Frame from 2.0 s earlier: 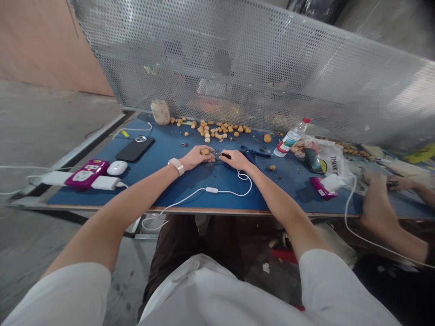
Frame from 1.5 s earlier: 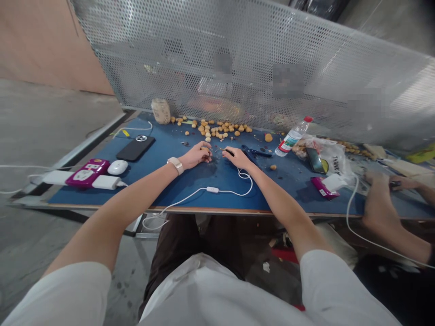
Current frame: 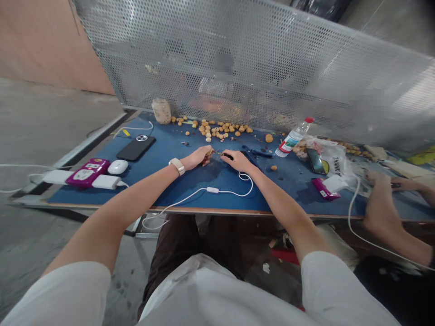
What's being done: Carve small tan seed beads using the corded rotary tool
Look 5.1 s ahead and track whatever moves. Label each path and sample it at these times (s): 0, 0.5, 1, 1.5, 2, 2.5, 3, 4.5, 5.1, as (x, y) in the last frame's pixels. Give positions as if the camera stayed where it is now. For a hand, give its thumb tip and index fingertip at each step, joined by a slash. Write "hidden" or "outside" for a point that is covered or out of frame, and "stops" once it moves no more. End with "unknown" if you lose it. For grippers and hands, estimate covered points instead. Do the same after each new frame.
left hand: (212, 147)/(213, 154) (214, 144)/(210, 153) (210, 144)/(210, 151) (210, 143)/(210, 150) (211, 143)/(210, 150) (209, 144)/(209, 150) (208, 144)/(209, 150) (206, 142)/(210, 150) (209, 134)/(208, 149)

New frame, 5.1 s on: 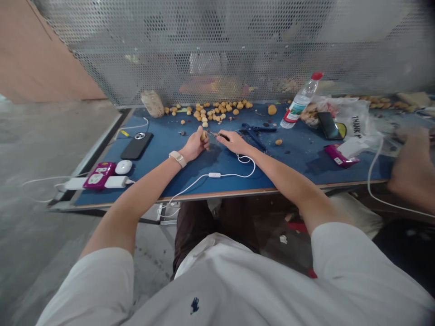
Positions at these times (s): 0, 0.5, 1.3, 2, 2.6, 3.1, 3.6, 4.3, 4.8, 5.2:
left hand: (203, 118)/(205, 135) (208, 120)/(207, 135) (208, 128)/(211, 132) (209, 127)/(211, 131) (210, 127)/(209, 134) (211, 126)/(209, 134) (212, 125)/(207, 133) (208, 132)/(208, 127) stops

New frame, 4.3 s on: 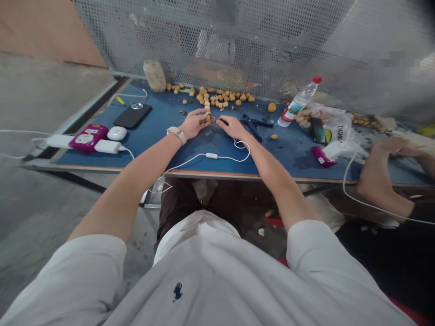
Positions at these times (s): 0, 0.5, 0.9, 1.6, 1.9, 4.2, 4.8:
small tan seed bead: (208, 118) (209, 118) (209, 119) (209, 121) (210, 120) hidden (208, 143)
left hand: (208, 116)/(209, 111) (209, 113)/(210, 109) (209, 114)/(211, 111) (212, 113)/(211, 113) (211, 113)/(211, 113) (215, 127)/(211, 129) (215, 158)/(214, 157)

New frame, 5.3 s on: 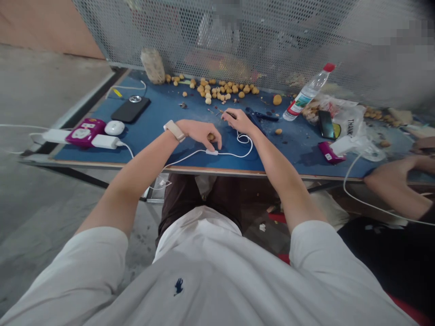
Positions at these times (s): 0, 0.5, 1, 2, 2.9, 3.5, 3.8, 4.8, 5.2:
small tan seed bead: (211, 137) hidden hidden hidden (211, 140) (209, 138) (206, 132) (205, 128) (200, 107)
white cord with inline switch: (212, 152) (213, 153) (213, 153) (213, 153) (212, 153) (211, 152) (210, 143) stops
left hand: (214, 154)/(216, 152) (212, 112)/(210, 110) (212, 110)/(212, 112) (212, 113)/(213, 115) (217, 154)/(215, 155) (215, 151)/(212, 151) (212, 142)/(208, 143) (215, 138)/(208, 137) (216, 107)/(213, 116)
right hand: (222, 112)/(223, 121) (217, 112)/(214, 112) (215, 114)/(210, 110) (214, 118)/(211, 112) (221, 116)/(215, 108) (221, 116)/(216, 109) (223, 115)/(216, 106) (222, 112)/(215, 102) (217, 116)/(208, 107)

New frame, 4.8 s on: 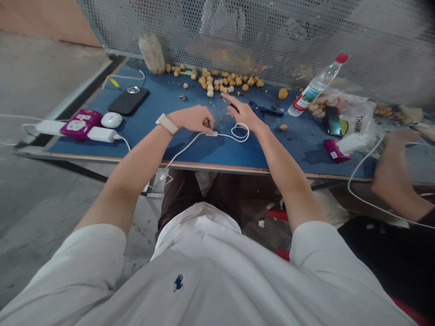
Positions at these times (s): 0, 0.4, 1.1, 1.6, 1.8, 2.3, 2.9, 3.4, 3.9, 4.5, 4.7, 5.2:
small tan seed bead: (207, 122) (201, 99) (203, 102) (208, 122) (208, 125) (208, 124) (208, 122) (200, 112) (207, 97) (210, 97) stops
left hand: (216, 132)/(209, 132) (219, 99)/(215, 110) (216, 105)/(209, 111) (216, 134)/(211, 132) (215, 141)/(213, 138) (215, 137)/(213, 136) (213, 135)/(212, 134) (213, 110)/(209, 114) (221, 101)/(220, 99) (222, 99)/(221, 95) (220, 92)/(222, 97) (216, 93)/(217, 90)
right hand: (225, 105)/(217, 94) (219, 109)/(210, 99) (220, 111)/(210, 101) (224, 109)/(214, 99) (224, 111)/(214, 100) (220, 112)/(214, 101) (218, 114)/(216, 106) (222, 111)/(218, 107) (224, 109)/(221, 114) (223, 109)/(220, 109) (225, 106)/(219, 106) (225, 106)/(218, 105)

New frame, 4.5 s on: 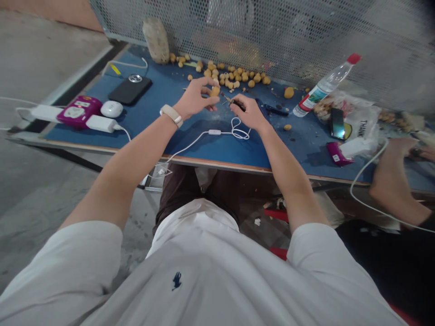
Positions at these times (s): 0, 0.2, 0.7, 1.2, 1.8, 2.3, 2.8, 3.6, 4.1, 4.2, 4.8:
small tan seed bead: (215, 91) (216, 87) (216, 88) (217, 95) (219, 95) (219, 96) stops
left hand: (228, 94)/(227, 90) (227, 86)/(228, 92) (222, 87)/(222, 84) (224, 85)/(222, 86) (221, 90)/(223, 85) (219, 93)/(222, 87) (222, 95)/(222, 90) (219, 108)/(219, 95) stops
right hand: (228, 104)/(224, 105) (230, 102)/(223, 102) (231, 101)/(223, 101) (228, 104)/(225, 106) (230, 102)/(226, 105) (228, 104)/(224, 104) (230, 103)/(225, 109) (225, 106)/(228, 114) stops

